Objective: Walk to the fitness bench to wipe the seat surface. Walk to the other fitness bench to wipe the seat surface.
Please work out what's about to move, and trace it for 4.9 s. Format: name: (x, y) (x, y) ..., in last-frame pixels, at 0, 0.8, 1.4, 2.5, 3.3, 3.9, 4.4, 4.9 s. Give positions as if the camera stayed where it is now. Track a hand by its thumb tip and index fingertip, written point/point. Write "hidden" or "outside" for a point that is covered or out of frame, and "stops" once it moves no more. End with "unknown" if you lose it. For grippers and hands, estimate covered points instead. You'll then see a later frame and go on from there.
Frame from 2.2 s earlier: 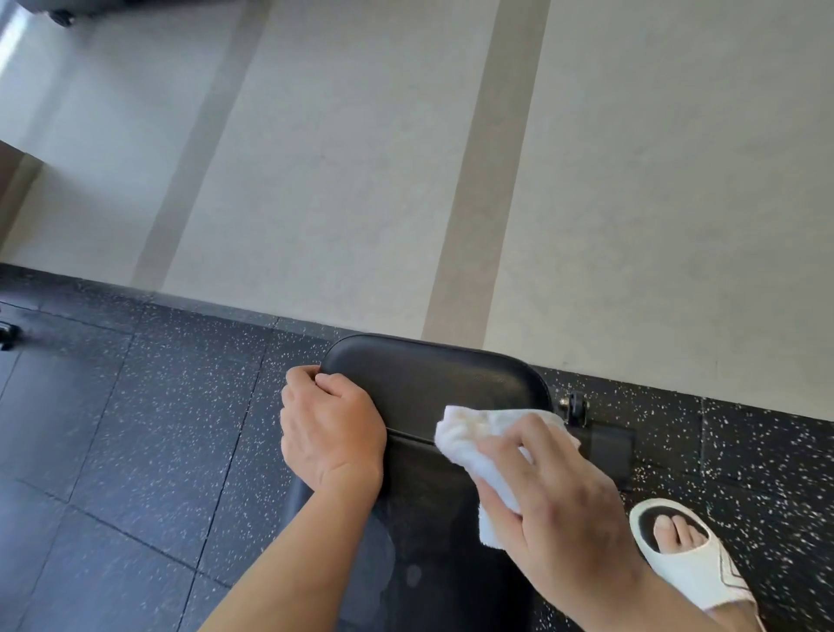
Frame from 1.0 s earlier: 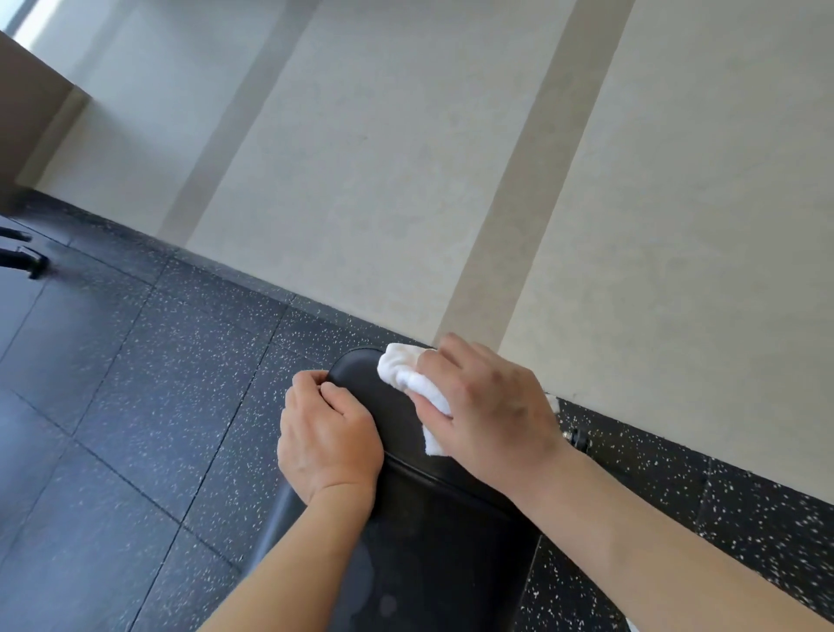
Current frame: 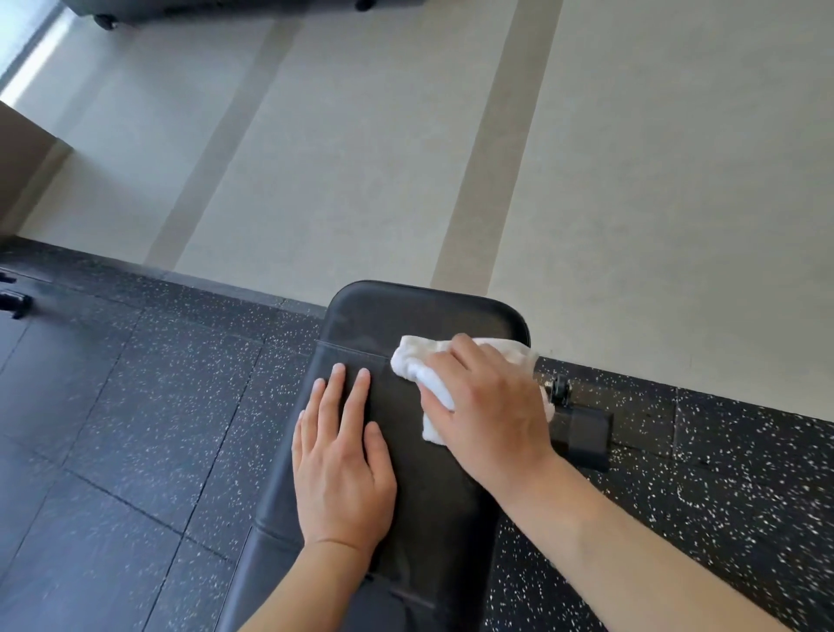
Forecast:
white cleaning cloth: (437, 367) (482, 552) (471, 409) (341, 494) outside hidden hidden hidden
left hand: (366, 425)/(358, 374) (368, 424)/(362, 374) (367, 424)/(360, 375) (318, 598)/(298, 541) outside unknown
right hand: (433, 377)/(444, 377) (457, 576)/(449, 527) (474, 430)/(457, 403) (323, 535)/(320, 520) outside unknown

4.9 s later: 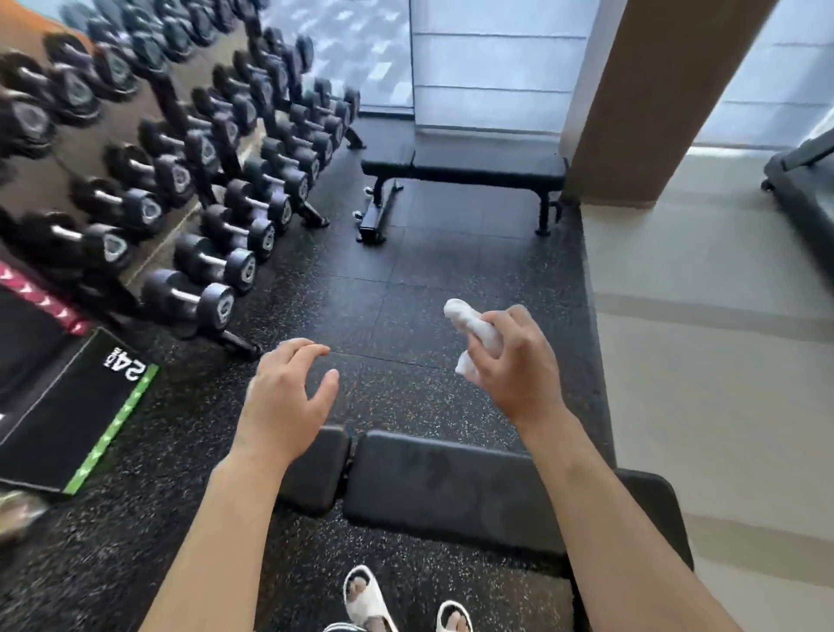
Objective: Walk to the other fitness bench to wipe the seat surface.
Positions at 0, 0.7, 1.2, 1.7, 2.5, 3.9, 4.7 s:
white cleaning cloth: (476, 332) (169, 364) (6, 384) outside (46, 227) (116, 148) (221, 85)
left hand: (332, 372)/(325, 356) outside outside outside outside (33, 143)/(42, 129) (156, 80)/(164, 70)
right hand: (475, 337)/(482, 329) (170, 372)/(183, 356) outside/(25, 375) outside (35, 223)/(60, 224) (113, 146)/(120, 147) (219, 83)/(226, 86)

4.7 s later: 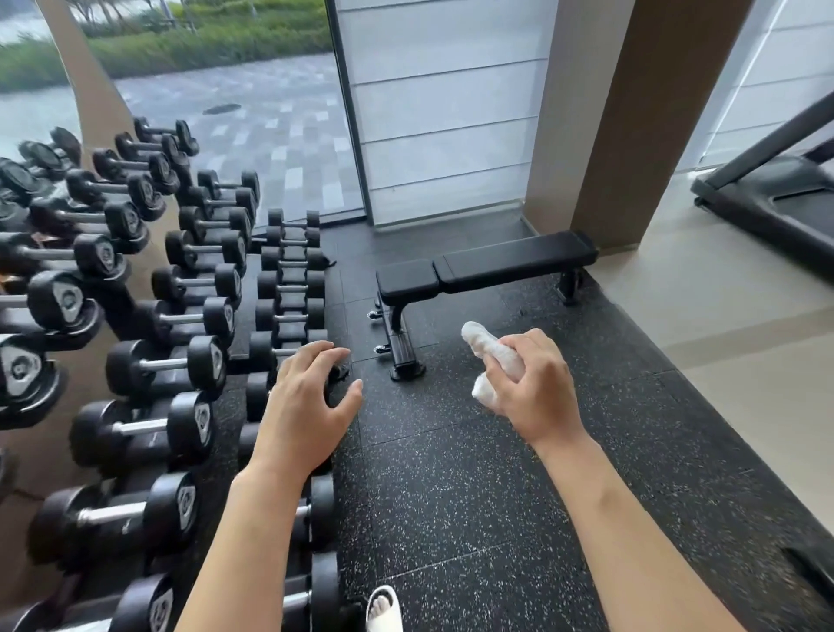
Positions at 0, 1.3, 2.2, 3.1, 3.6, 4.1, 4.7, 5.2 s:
white cleaning cloth: (493, 357) (482, 180) (447, 138) (419, 132) (401, 174) (390, 227) (377, 270) (378, 276)
left hand: (357, 383)/(347, 353) (402, 194)/(395, 182) (386, 150)/(379, 143) (372, 145)/(366, 140) (371, 186)/(368, 185) (372, 246)/(370, 241) (382, 289)/(379, 285) (381, 292)/(379, 289)
right hand: (491, 355)/(498, 355) (481, 179)/(486, 178) (444, 137)/(448, 136) (417, 133)/(420, 131) (400, 175)/(401, 172) (388, 228)/(389, 225) (378, 271)/(380, 271) (381, 277)/(383, 277)

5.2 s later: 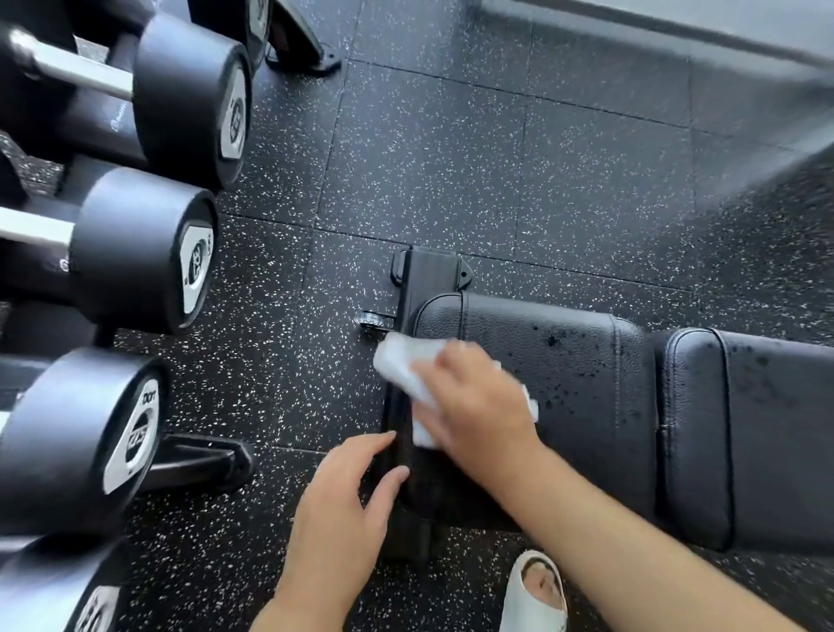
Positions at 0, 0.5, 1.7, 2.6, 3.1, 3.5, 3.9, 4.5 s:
white cleaning cloth: (417, 371) (416, 448) (498, 312) (597, 304) (472, 289) (572, 333) (586, 446) (582, 472)
left hand: (399, 472)/(396, 438) (396, 491)/(401, 450) (476, 372)/(458, 326) (477, 383)/(456, 333) (473, 382)/(444, 335) stops
right hand: (430, 384)/(433, 387) (415, 462)/(414, 452) (498, 309)/(508, 311) (606, 299)/(597, 307) (474, 298)/(484, 301) (547, 346)/(561, 343) (586, 469)/(583, 444) (577, 496)/(581, 461)

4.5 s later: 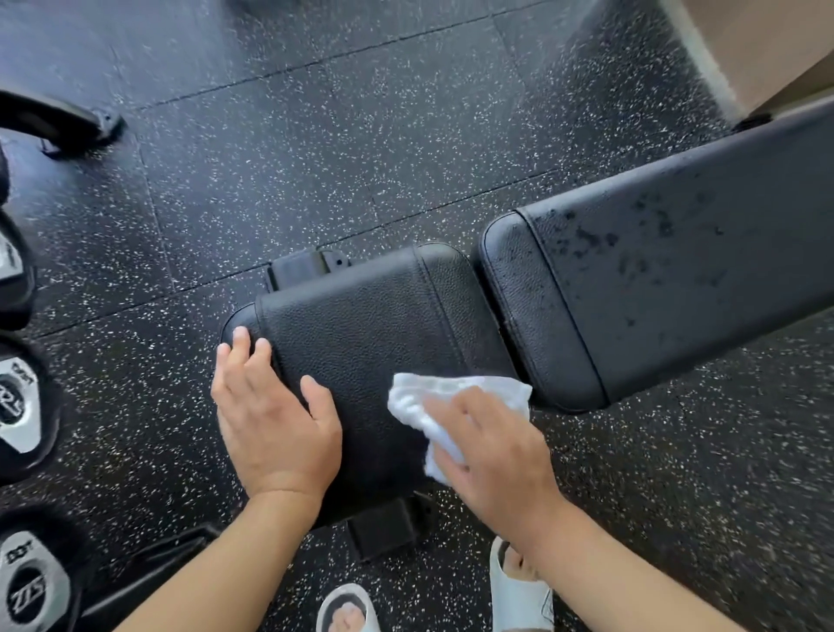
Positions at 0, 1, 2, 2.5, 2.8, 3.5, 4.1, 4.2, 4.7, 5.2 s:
white cleaning cloth: (437, 407) (395, 332) (241, 291) (372, 246) (217, 308) (246, 283) (249, 297) (207, 321) (237, 450) (248, 503)
left hand: (300, 380)/(253, 349) (298, 379)/(255, 346) (304, 382)/(263, 351) (308, 384)/(262, 345) (309, 386)/(262, 347) (309, 386)/(262, 349) (322, 434)/(293, 388) (327, 450)/(301, 405) (383, 498)/(382, 445) (387, 494)/(374, 441)
right hand: (442, 431)/(431, 397) (403, 345)/(407, 334) (220, 290)/(257, 286) (348, 238)/(363, 257) (210, 305)/(216, 315) (226, 278)/(257, 289) (232, 306)/(258, 294) (193, 331)/(226, 317) (206, 463)/(230, 427) (230, 513)/(251, 475)

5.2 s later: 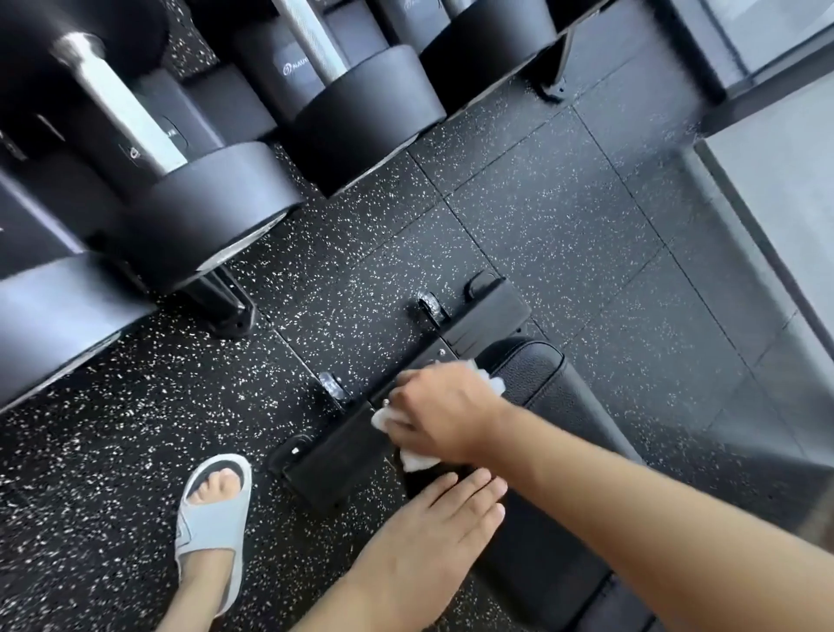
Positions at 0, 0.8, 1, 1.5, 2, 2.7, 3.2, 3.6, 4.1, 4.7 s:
white cleaning cloth: (404, 424) (581, 368) (562, 449) (645, 451) (608, 521) (510, 588) (504, 598) outside (474, 587) (437, 540)
left hand: (460, 547)/(489, 508) (470, 496)/(490, 490) (520, 414)/(533, 399) (593, 430)/(589, 412) (603, 435)/(603, 415) (543, 521)/(578, 541) stops
right hand: (392, 412)/(424, 413) (581, 369)/(589, 371) (555, 467)/(562, 465) (645, 448)/(650, 458) (611, 528)/(607, 534) (514, 599)/(504, 587) (503, 592)/(498, 600) outside (484, 596)/(470, 580) (447, 546)/(432, 529)

